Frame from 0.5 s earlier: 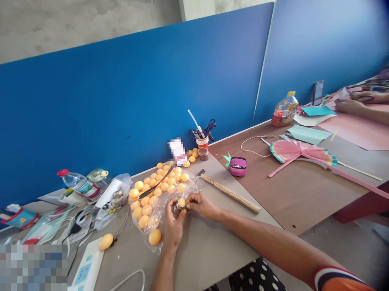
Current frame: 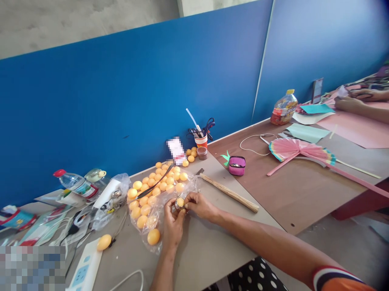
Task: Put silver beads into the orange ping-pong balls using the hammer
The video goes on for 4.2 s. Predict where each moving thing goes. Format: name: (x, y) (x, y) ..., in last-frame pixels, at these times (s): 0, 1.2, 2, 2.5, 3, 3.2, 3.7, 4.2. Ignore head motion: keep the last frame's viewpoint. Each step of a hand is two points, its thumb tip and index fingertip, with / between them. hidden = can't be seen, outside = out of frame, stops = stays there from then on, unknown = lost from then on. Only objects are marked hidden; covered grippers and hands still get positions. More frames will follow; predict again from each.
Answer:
left hand: (183, 207)/(175, 200) (175, 204)/(170, 198) (176, 205)/(171, 198) (179, 206)/(174, 197) (181, 207)/(176, 197) (181, 207)/(176, 197) stops
right hand: (186, 207)/(186, 206) (196, 205)/(193, 205) (194, 202)/(191, 202) (186, 203)/(186, 200) (185, 208)/(186, 207) stops

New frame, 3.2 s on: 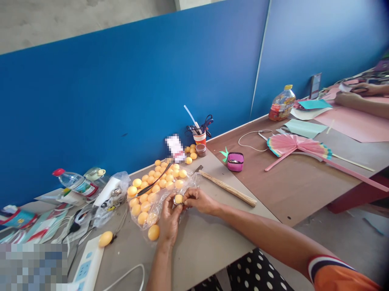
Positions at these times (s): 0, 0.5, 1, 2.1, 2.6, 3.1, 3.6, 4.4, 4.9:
right hand: (183, 204)/(185, 203) (183, 204)/(185, 203) (185, 203)/(186, 201) (194, 201)/(193, 204) (190, 197)/(189, 197) (190, 195)/(186, 197) (187, 199)/(185, 198) (188, 201)/(186, 204) (188, 203)/(186, 204)

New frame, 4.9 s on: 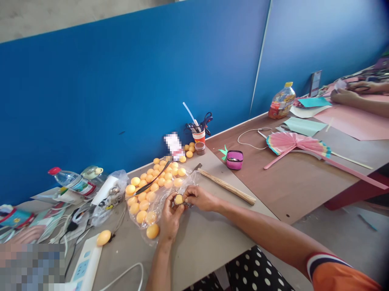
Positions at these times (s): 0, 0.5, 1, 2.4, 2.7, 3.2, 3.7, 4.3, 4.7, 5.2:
orange ping-pong ball studded with silver beads: (178, 200) (180, 200) (181, 201) (171, 196) (169, 198) (165, 201) (166, 201) (171, 198) (173, 199) (176, 199)
left hand: (184, 203)/(178, 193) (185, 204)/(178, 194) (185, 204)/(179, 194) (172, 200)/(169, 190) (167, 201)/(168, 193) (159, 198)/(173, 198) (158, 199)/(172, 200) (177, 201)/(170, 191) (179, 202)/(170, 193) (182, 202)/(174, 193)
right hand: (187, 201)/(185, 202) (190, 202)/(187, 203) (188, 202)/(187, 200) (190, 191)/(185, 191) (189, 193)/(184, 193) (187, 196)/(183, 196) (187, 196)/(183, 198) (190, 205)/(190, 204) (191, 196)/(189, 198) (185, 192)/(185, 193)

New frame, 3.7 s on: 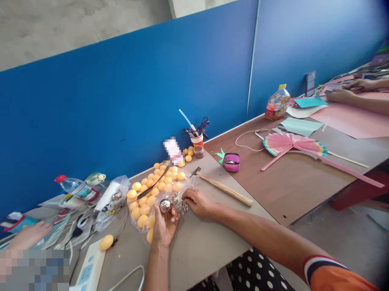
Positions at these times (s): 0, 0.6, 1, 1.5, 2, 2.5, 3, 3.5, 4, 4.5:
orange ping-pong ball studded with silver beads: (165, 205) (170, 202) (172, 203) (175, 203) (176, 203) (177, 203) (177, 204) (178, 205) (174, 203) (170, 202)
left hand: (157, 203)/(172, 204) (176, 205)/(169, 195) (178, 205)/(170, 197) (181, 206)/(174, 197) unknown
right hand: (186, 200)/(182, 201) (189, 208)/(189, 207) (190, 200)/(188, 202) (183, 196)/(183, 196) (184, 205)/(183, 204) (184, 208)/(182, 208) (183, 208)/(182, 206) (182, 208)/(183, 205) (199, 182)/(196, 179) (197, 187)/(194, 179)

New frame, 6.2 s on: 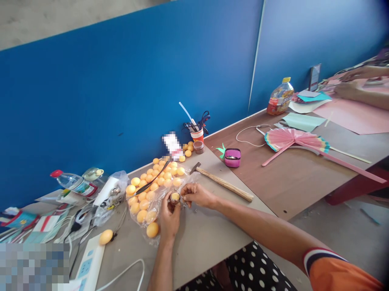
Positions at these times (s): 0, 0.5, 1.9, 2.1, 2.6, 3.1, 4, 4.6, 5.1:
right hand: (184, 200)/(182, 198) (184, 202)/(183, 202) (186, 201)/(184, 201) (186, 194)/(184, 194) (196, 197)/(193, 197) (192, 192)/(189, 193) (184, 199)/(183, 199) stops

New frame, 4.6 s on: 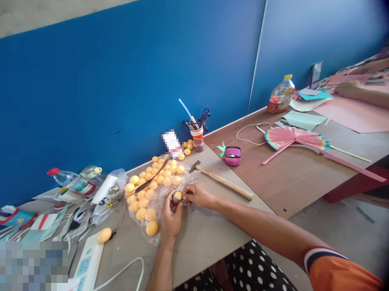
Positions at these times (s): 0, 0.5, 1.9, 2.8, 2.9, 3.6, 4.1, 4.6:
left hand: (181, 202)/(174, 191) (182, 202)/(175, 192) (171, 197)/(169, 188) (179, 200)/(173, 189) stops
right hand: (185, 199)/(184, 199) (185, 199)/(184, 197) (193, 192)/(190, 194) (183, 198)/(182, 197) (183, 199)/(182, 198) (185, 200)/(184, 201) (186, 200)/(184, 201) (183, 198)/(184, 197)

